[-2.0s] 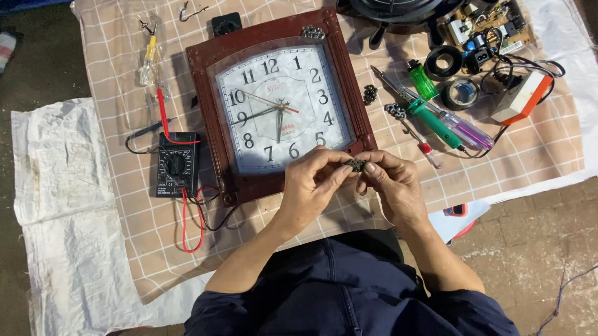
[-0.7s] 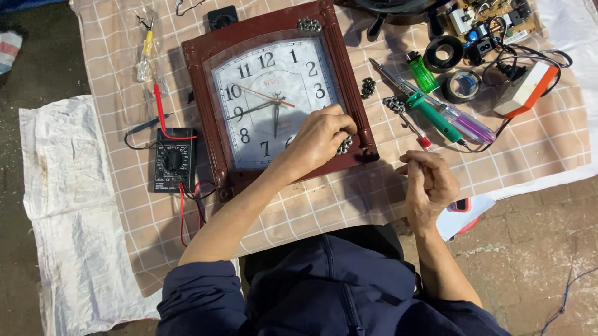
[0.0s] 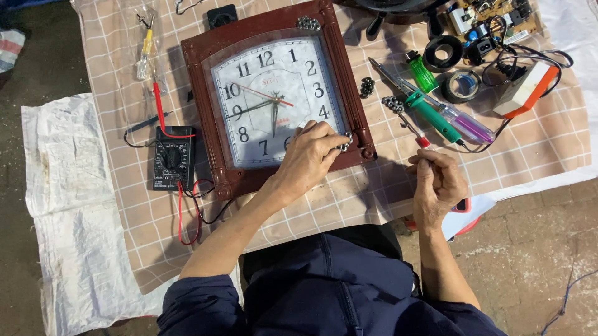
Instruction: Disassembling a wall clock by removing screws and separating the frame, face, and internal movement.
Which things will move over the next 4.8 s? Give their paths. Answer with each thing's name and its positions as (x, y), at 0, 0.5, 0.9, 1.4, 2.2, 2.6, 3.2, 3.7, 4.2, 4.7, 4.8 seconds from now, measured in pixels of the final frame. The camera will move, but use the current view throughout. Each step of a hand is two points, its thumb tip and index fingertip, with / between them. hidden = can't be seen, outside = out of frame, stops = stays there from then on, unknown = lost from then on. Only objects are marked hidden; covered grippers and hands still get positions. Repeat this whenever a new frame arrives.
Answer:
left hand: (338, 152)/(347, 144) (339, 151)/(346, 145) (338, 152)/(347, 140) (334, 143)/(342, 136) (342, 151)/(340, 138) (339, 149)/(345, 137) (333, 146)/(340, 134) (338, 146)/(345, 136) (336, 144)/(342, 134) (333, 147)/(341, 141) (333, 149)/(341, 143)
right hand: (424, 157)/(421, 153) (410, 156)/(408, 153) (410, 159)/(407, 154) (399, 157)/(396, 152) (394, 156)/(391, 151) (389, 156)/(386, 151) (388, 157)/(384, 152) (390, 158)/(387, 152) (410, 166)/(408, 161) stops

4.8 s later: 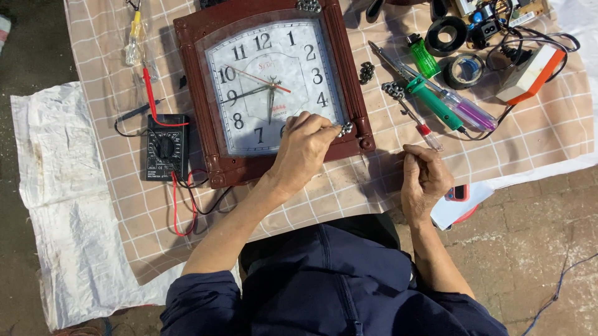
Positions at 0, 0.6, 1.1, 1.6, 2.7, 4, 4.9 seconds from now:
left hand: (333, 137)/(340, 131) (333, 148)/(336, 139) (329, 161)/(334, 144) (325, 156)/(330, 141) (332, 150)/(330, 136) (333, 144)/(343, 123) (234, 121)/(229, 103)
right hand: (410, 153)/(407, 148) (406, 153)/(405, 147) (382, 151)/(383, 145) (359, 135)/(370, 110) (349, 121)/(364, 95) (355, 132)/(368, 102) (343, 122)/(358, 89)

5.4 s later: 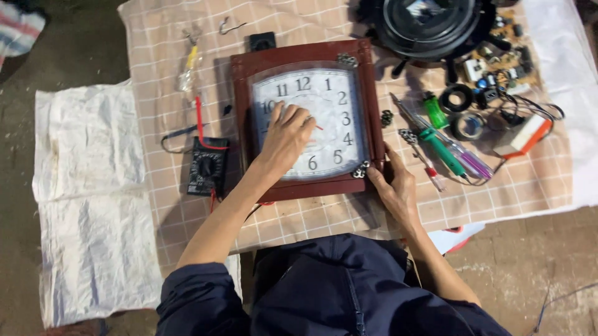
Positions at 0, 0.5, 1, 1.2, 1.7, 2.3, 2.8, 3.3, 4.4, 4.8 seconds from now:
tiny dark metal piece: (416, 155) (416, 155) (416, 155) (416, 155) (416, 155) (416, 155) (418, 164) (421, 176) (347, 190) hidden
left hand: (312, 138)/(311, 123) (257, 131)/(253, 119) (243, 150)/(227, 139) (250, 148)/(226, 129) (354, 194)/(365, 164) (353, 178)/(364, 168) (349, 181)/(361, 173) (349, 184)/(360, 177) (342, 197)/(347, 185) (300, 177)/(298, 173)
right hand: (368, 167)/(384, 141) (372, 164)/(387, 139) (356, 160)/(369, 142) (355, 159)/(367, 144) (383, 153)/(382, 140) (394, 178)/(396, 156) (421, 162)/(421, 158) (425, 175)/(421, 172) (348, 186)/(352, 180) (313, 189)/(315, 183)

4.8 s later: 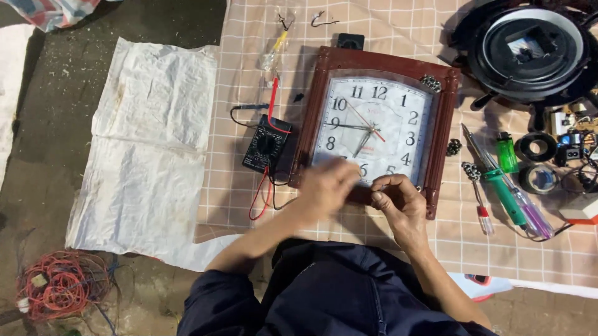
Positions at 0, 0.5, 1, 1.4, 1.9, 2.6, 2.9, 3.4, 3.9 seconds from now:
green soldering iron: (497, 182) (497, 182) (497, 182) (487, 180) (484, 183) (472, 182) stops
black ship-wheel clock frame: (531, 50) (531, 50) (531, 50) (531, 50) (531, 50) (531, 50) (531, 50) (552, 54) (548, 49)
round clock face with black and silver rim: (530, 46) (530, 46) (530, 46) (530, 46) (530, 46) (530, 46) (530, 46) (550, 47) (543, 46)
black round back cover with square hole: (528, 47) (528, 47) (528, 47) (528, 47) (528, 47) (528, 47) (528, 47) (542, 47) (536, 45)
small red-handled screwdriver: (482, 212) (482, 212) (482, 212) (475, 211) (458, 215) stops
left hand: (359, 177)/(358, 173) (266, 71)/(260, 66) (355, 163)/(356, 154) (394, 189)/(397, 184) (398, 195)/(402, 189) (392, 192)/(395, 189) (397, 194)/(400, 190) (388, 194)/(393, 190) (384, 199)/(387, 193)
right hand: (372, 192)/(375, 187) (416, 206)/(415, 201) (567, 246)/(560, 243) (491, 225)/(505, 219) (491, 223)/(507, 222) (573, 207)/(597, 198) (571, 163)/(590, 156) (576, 91)/(567, 114) (564, 79)/(555, 90)

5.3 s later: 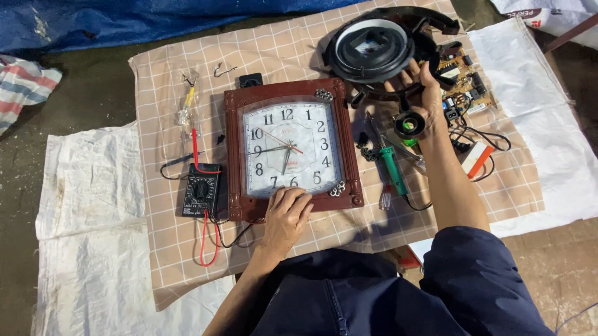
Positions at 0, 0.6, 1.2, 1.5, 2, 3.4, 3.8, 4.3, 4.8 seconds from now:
black ship-wheel clock frame: (397, 56) (400, 54) (403, 49) (403, 52) (401, 54) (427, 51) (408, 63) (403, 68) (403, 68)
round clock face with black and silver rim: (371, 49) (366, 45) (367, 43) (380, 43) (379, 45) (260, 105) (276, 130) (299, 147) (297, 148)
black round back cover with square hole: (370, 48) (364, 45) (364, 45) (378, 45) (376, 46) (258, 106) (276, 132) (299, 150) (298, 149)
left hand: (312, 203)/(311, 196) (335, 34)/(323, 25) (333, 36)/(328, 31) (349, 25)/(348, 17) (347, 24)/(346, 17) (217, 90)/(214, 83) (241, 114)/(239, 104) (268, 132)/(265, 122) (266, 133)/(255, 125)
right hand: (426, 58)/(405, 55) (424, 67)/(408, 66) (435, 64)/(413, 67) (434, 66)/(413, 69) (431, 65)/(410, 69) (464, 69)/(443, 68) (437, 76)/(421, 81) (443, 125)/(438, 117) (434, 142)/(431, 131)

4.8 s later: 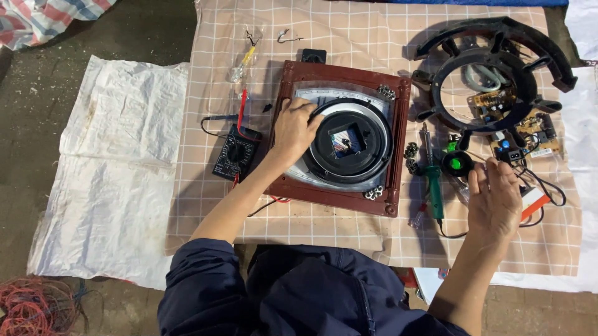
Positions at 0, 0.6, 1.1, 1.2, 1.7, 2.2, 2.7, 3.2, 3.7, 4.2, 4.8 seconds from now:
black round back cover with square hole: (347, 142) (347, 142) (347, 142) (347, 142) (347, 142) (347, 142) (347, 142) (350, 138) (369, 80) (471, 83) (502, 96)
thin black clock hand: (251, 38) (251, 38) (250, 35) (246, 26) (258, 39) (369, 181) (392, 193) (412, 192) stops
left hand: (323, 116)/(314, 105) (242, 39)/(257, 30) (242, 32)/(251, 35) (248, 26)/(251, 28) (253, 23)/(254, 26) (367, 176)/(368, 173) (331, 147)/(330, 142) (349, 159)/(342, 151) (356, 106)/(349, 96) (454, 105)/(447, 96) (449, 116)/(458, 106)
right hand: (500, 178)/(500, 165) (512, 193)/(515, 188) (508, 193)/(507, 188) (507, 193)/(506, 187) (508, 192)/(510, 186) (374, 205)/(383, 176) (392, 196)/(392, 195) (416, 194)/(412, 196) (421, 195)/(419, 197) stops

